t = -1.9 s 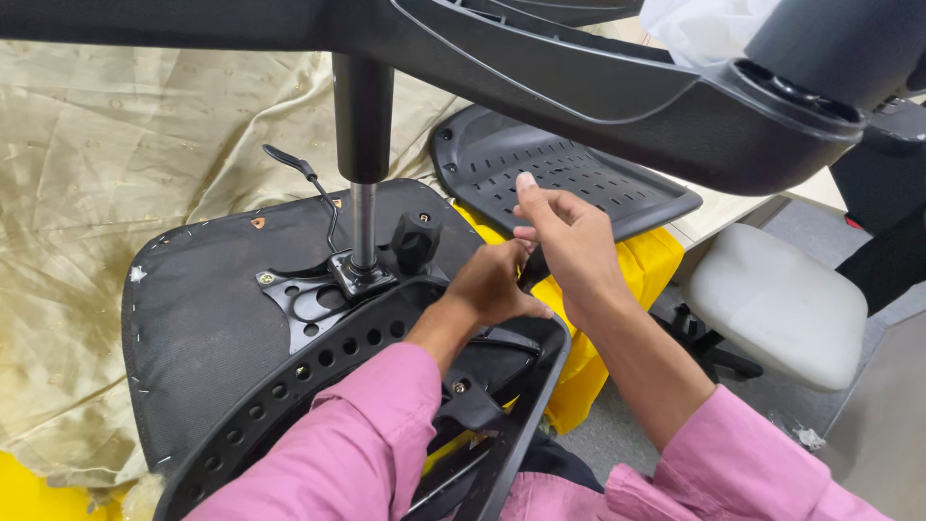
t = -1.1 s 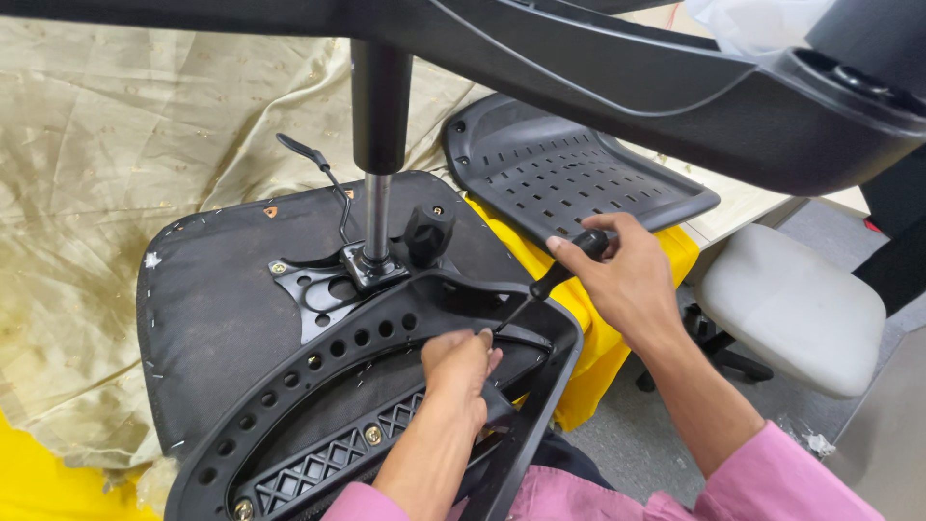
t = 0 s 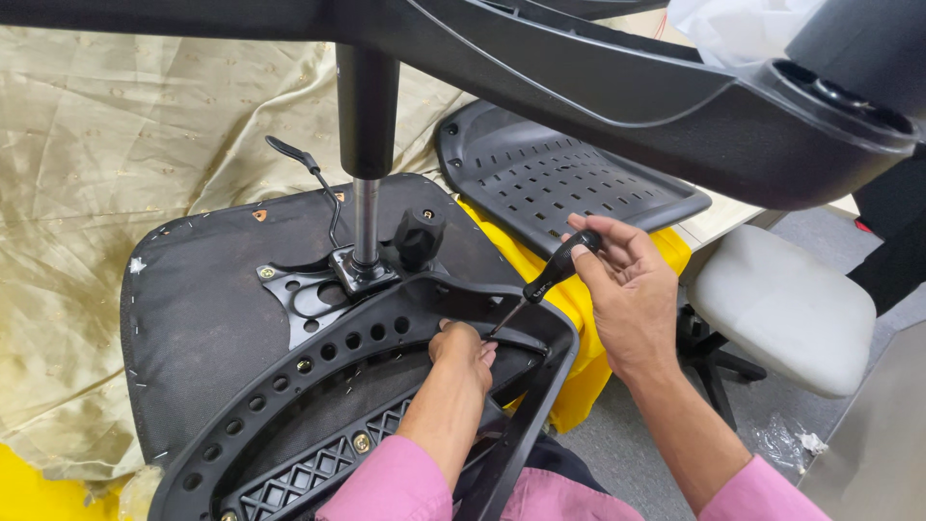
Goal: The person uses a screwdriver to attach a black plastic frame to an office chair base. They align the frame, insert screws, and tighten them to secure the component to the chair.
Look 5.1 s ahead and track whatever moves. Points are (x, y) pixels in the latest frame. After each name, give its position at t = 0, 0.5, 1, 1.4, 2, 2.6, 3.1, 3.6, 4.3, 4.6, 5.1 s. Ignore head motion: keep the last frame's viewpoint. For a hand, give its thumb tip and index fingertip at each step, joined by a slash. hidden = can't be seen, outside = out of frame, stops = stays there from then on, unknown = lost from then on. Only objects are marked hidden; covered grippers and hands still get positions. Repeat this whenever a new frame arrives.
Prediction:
black-handled screwdriver: (544, 281) (547, 283) (545, 286) (546, 272) (553, 275) (565, 280) (562, 270) (556, 273) (531, 254) (558, 269) (557, 271)
left hand: (445, 318)/(474, 334) (460, 327)/(473, 333) (470, 328)/(475, 333) (544, 289)/(547, 246) (550, 294)/(556, 273) (570, 311)/(569, 287) (558, 294)/(555, 270) (559, 296)/(556, 278) (544, 255)/(528, 227) (552, 284)/(563, 256) (566, 313)/(545, 282)
right hand: (576, 250)/(585, 219) (568, 264)/(590, 231) (570, 259)/(580, 231) (583, 248)/(577, 218) (583, 183)/(555, 215) (615, 167)/(583, 192) (627, 172)/(571, 204) (655, 168)/(564, 190) (580, 188)/(520, 194) (654, 176)/(571, 187) (631, 200)/(572, 224)

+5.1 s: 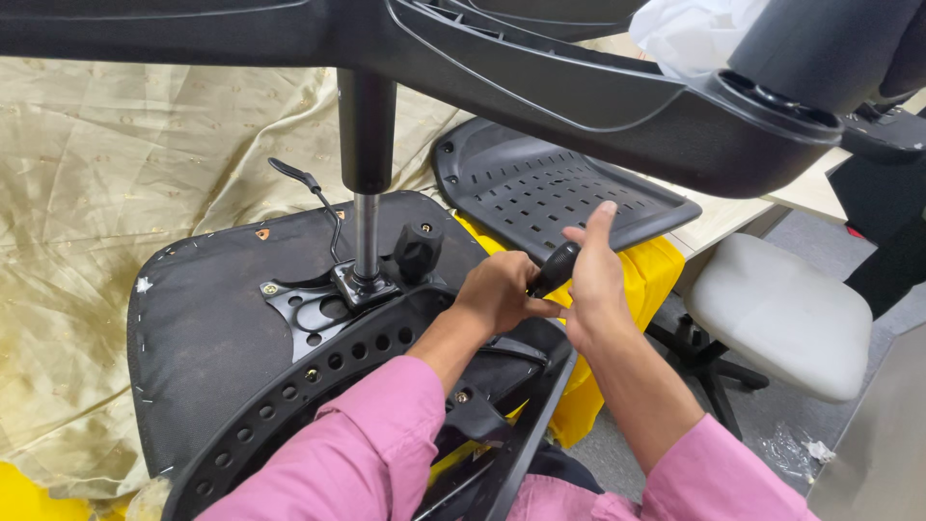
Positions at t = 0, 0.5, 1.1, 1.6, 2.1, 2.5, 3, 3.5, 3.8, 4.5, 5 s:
black-handled screwdriver: (547, 276) (551, 281) (550, 273) (539, 279) (533, 284) (535, 271) (584, 309) (580, 310) (570, 308) (560, 308) (556, 308)
left hand: (558, 316)/(537, 287) (537, 302)/(537, 287) (548, 301)/(559, 273) (560, 317)/(573, 278) (554, 289)/(546, 286) (543, 291)/(536, 265) (468, 338)/(466, 341) (461, 333)/(486, 339) (452, 330)/(481, 343) stops
right hand: (610, 205)/(560, 231) (606, 191)/(556, 217) (610, 187)/(566, 212) (577, 194)/(551, 212) (543, 212)/(535, 232) (533, 232)/(537, 247) (620, 256)/(604, 268) (610, 258)/(593, 274) (597, 253)/(579, 271) (582, 254)/(567, 274) (575, 253)/(566, 272)

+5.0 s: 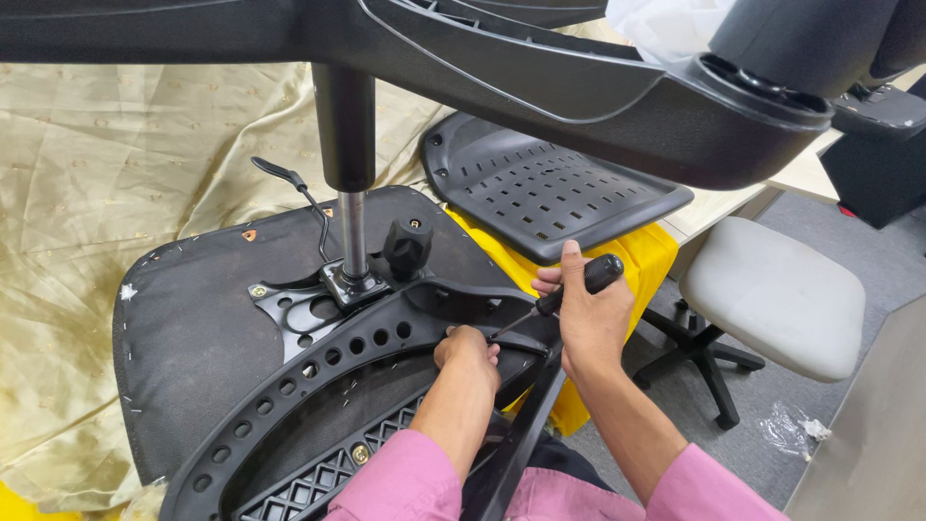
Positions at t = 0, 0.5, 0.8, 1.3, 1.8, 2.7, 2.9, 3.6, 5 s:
black-handled screwdriver: (551, 301) (557, 298) (553, 302) (553, 298) (550, 302) (524, 288) (501, 292) (552, 290) (551, 292)
left hand: (448, 326)/(478, 340) (449, 328)/(477, 343) (449, 327)/(476, 341) (448, 329)/(475, 341) (448, 328)/(475, 340) (451, 326)/(476, 341) (451, 315)/(478, 322) (471, 336)/(480, 338) (464, 331)/(478, 336)
right hand: (570, 244)/(561, 263) (577, 241)/(564, 260) (573, 245)/(560, 264) (574, 241)/(563, 261) (566, 246)/(556, 265) (540, 287)/(548, 250) (498, 315)/(505, 246) (544, 271)/(573, 259) (551, 283)/(600, 236)

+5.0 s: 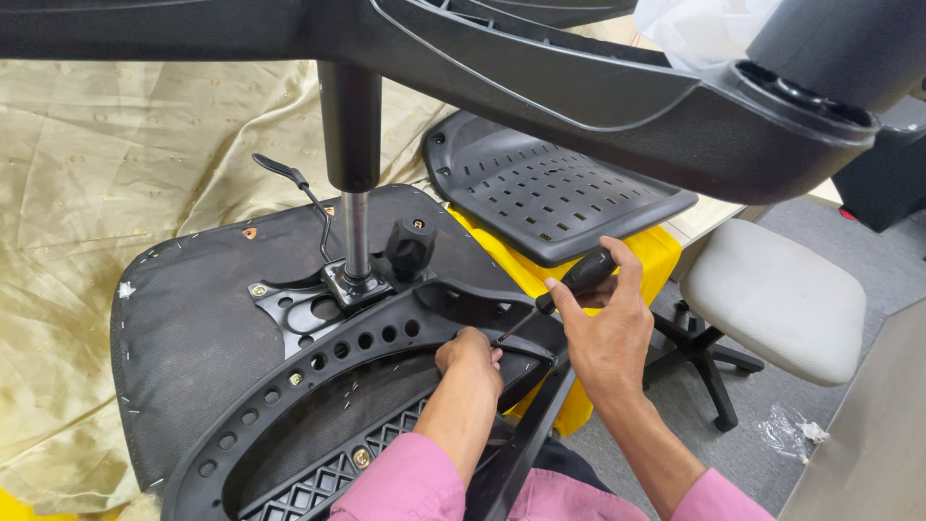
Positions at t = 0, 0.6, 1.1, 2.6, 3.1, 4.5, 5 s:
right hand: (554, 288)/(604, 241) (572, 268)/(593, 238) (579, 260)/(583, 227) (564, 269)/(595, 222) stops

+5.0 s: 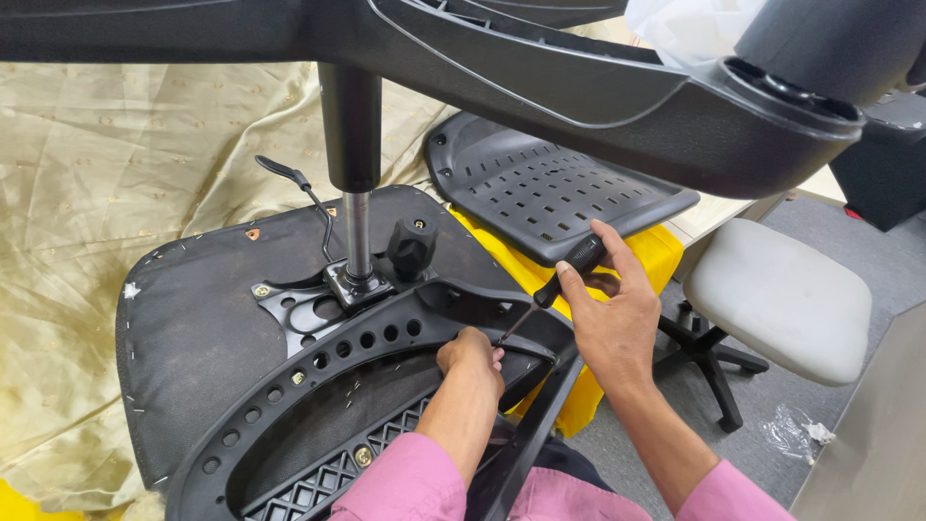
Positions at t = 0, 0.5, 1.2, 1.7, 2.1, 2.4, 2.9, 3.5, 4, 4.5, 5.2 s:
black-handled screwdriver: (551, 289) (551, 289) (549, 288) (551, 288) (551, 287) (550, 289) (549, 289) (549, 289) (542, 293) (558, 285) (590, 280)
black plastic frame with round holes: (379, 389) (380, 390) (378, 389) (377, 388) (378, 388) (377, 388) (377, 388) (376, 388) (376, 388) (381, 385) (402, 380)
left hand: (465, 337)/(480, 344) (465, 335)/(481, 342) (465, 337)/(480, 344) (465, 337)/(478, 344) (465, 337)/(477, 342) (464, 335)/(478, 342) (465, 336)/(479, 343) (465, 339)/(479, 343) (469, 342)/(478, 343) (497, 335)/(493, 328) (515, 339)/(518, 329)
right hand: (560, 270)/(593, 223) (560, 271)/(591, 221) (559, 267)/(591, 220) (560, 267)/(591, 220) (562, 267)/(593, 220) (558, 267)/(591, 221) (558, 270)/(588, 223) (558, 272)/(588, 224) (548, 279)/(577, 227) (572, 267)/(606, 219) (604, 262)/(635, 220)

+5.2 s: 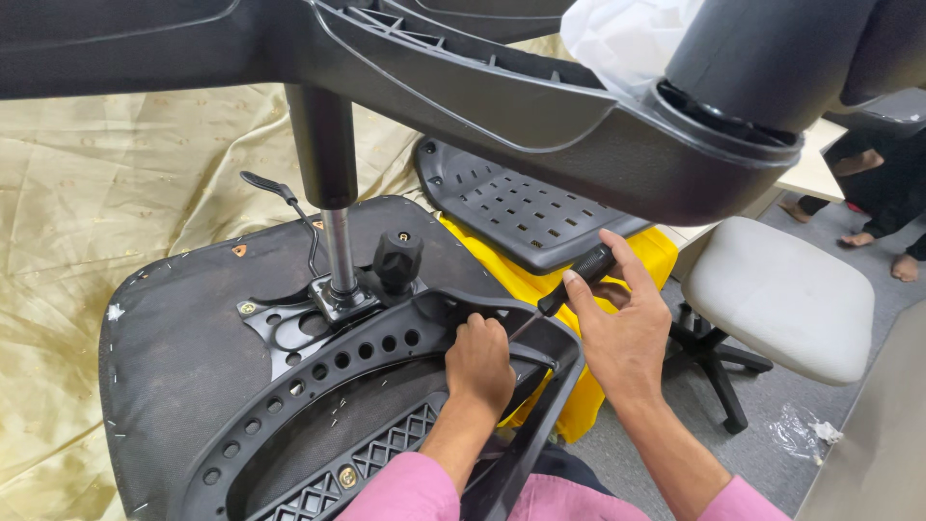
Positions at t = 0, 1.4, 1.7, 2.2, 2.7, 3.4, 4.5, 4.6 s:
black-handled screwdriver: (557, 297) (411, 336) (410, 342) (426, 351) (542, 347) (539, 329) (592, 289) (603, 284)
black plastic frame with round holes: (379, 398) (415, 439) (415, 439) (399, 430) (402, 447) (377, 448) (364, 467) (358, 458)
left hand: (492, 353)/(496, 343) (294, 369)/(287, 359) (298, 379)/(293, 368) (323, 431)/(313, 416) (337, 421)/(320, 419) (508, 358)/(487, 358) (526, 357)/(519, 347) (523, 362)/(516, 348)
right hand: (570, 279)/(601, 235) (449, 302)/(465, 290) (445, 311)/(464, 302) (459, 322)/(476, 312) (567, 304)/(571, 316) (555, 287)/(563, 299) (602, 260)/(609, 225) (613, 262)/(625, 226)

